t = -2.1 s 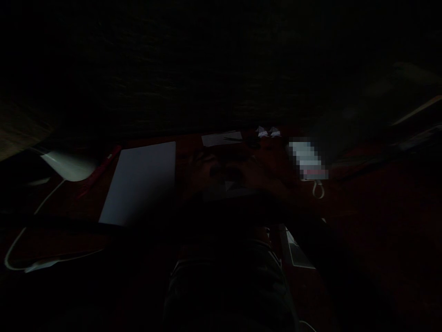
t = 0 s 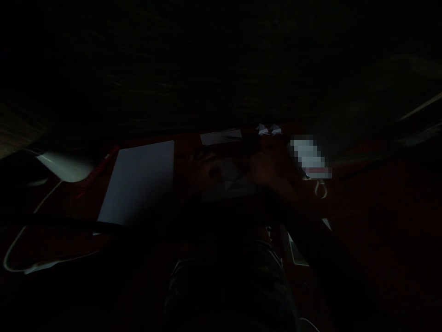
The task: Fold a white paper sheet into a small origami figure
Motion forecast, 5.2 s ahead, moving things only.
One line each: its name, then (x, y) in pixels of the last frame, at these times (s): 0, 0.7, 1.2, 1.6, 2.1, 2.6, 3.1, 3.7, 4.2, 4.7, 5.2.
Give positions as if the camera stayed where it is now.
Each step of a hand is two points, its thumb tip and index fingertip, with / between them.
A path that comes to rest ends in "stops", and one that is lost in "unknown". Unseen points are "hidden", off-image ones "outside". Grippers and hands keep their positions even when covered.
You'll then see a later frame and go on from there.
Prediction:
partly folded white origami paper: (229, 175) (228, 176) (229, 175) (228, 175) (229, 175) (230, 175) (231, 175) (230, 168) (222, 167) (221, 172) (219, 177)
left hand: (220, 171)/(223, 162) (218, 171)/(221, 163) (218, 172)/(219, 160) (219, 171)/(218, 158) (220, 172)/(218, 158) (221, 172)/(219, 159) (221, 169)/(219, 158) (215, 157)/(218, 158) (218, 170)/(222, 155) (221, 165)/(224, 161) (217, 160)/(223, 160)
right hand: (242, 163)/(238, 164) (238, 169)/(234, 169) (240, 169)/(241, 170) (242, 170)/(242, 170) (241, 171)/(244, 171) (243, 172)/(241, 168) (235, 169)/(231, 165) (233, 164)/(233, 163) (231, 162)/(234, 165) (229, 160)/(226, 158) (234, 161)/(228, 162)

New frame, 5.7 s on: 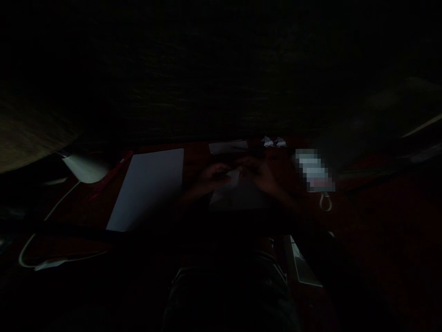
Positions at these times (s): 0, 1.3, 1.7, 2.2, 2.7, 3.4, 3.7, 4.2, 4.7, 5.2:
partly folded white origami paper: (226, 185) (229, 187) (229, 186) (232, 186) (234, 192) (235, 191) (235, 190) (235, 190) (235, 188) (237, 187)
left hand: (234, 180)/(231, 171) (235, 188)/(231, 183) (235, 189)/(230, 183) (235, 185)/(234, 174) (233, 190)/(241, 187) (235, 201)/(242, 185) (232, 196)/(242, 181) (231, 195)/(242, 185) stops
right hand: (236, 167)/(234, 165) (234, 170)/(239, 177) (234, 170)/(239, 176) (236, 168)/(241, 174) (242, 174)/(238, 175) (243, 174)/(237, 174) (242, 177)/(237, 173) (244, 178)/(238, 176) (249, 173)/(242, 174) (250, 172)/(243, 173)

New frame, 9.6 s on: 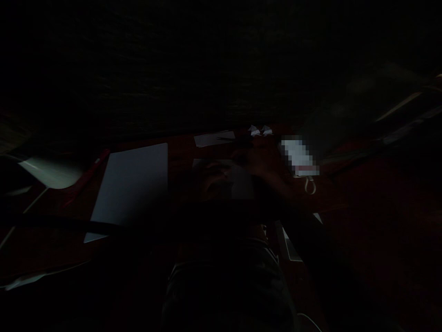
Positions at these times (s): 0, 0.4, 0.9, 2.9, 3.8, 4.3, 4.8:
left hand: (221, 188)/(230, 180) (221, 187)/(231, 181) (220, 188)/(231, 181) (221, 188)/(230, 175) (220, 188)/(231, 168) stops

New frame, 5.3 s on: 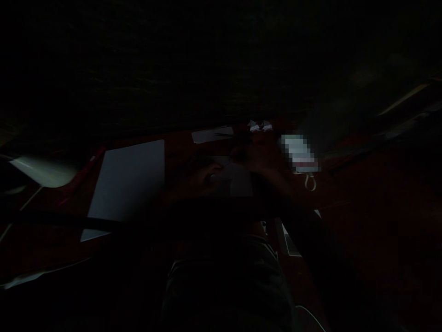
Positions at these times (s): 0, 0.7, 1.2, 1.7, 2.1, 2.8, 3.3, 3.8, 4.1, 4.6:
partly folded white origami paper: (225, 176) (223, 176) (222, 179) (221, 179) (217, 177) (218, 181) (215, 178) (217, 181) (215, 183) (208, 179)
left hand: (217, 183)/(223, 171) (209, 177)/(210, 179) (216, 174)/(219, 174) (214, 174)/(215, 174) (215, 169)/(215, 169) (217, 171)/(210, 173) (214, 170)/(207, 172) (217, 169)/(214, 169) (215, 169)/(214, 169) (208, 168)/(207, 168)
right hand: (229, 161)/(228, 159) (231, 160)/(229, 159) (228, 170)/(224, 166) (226, 174)/(222, 170) (220, 169)/(220, 168) (219, 163)/(225, 164) (223, 161)/(226, 161) (219, 167)/(221, 166) (217, 169)/(220, 168) (231, 150)/(237, 156)

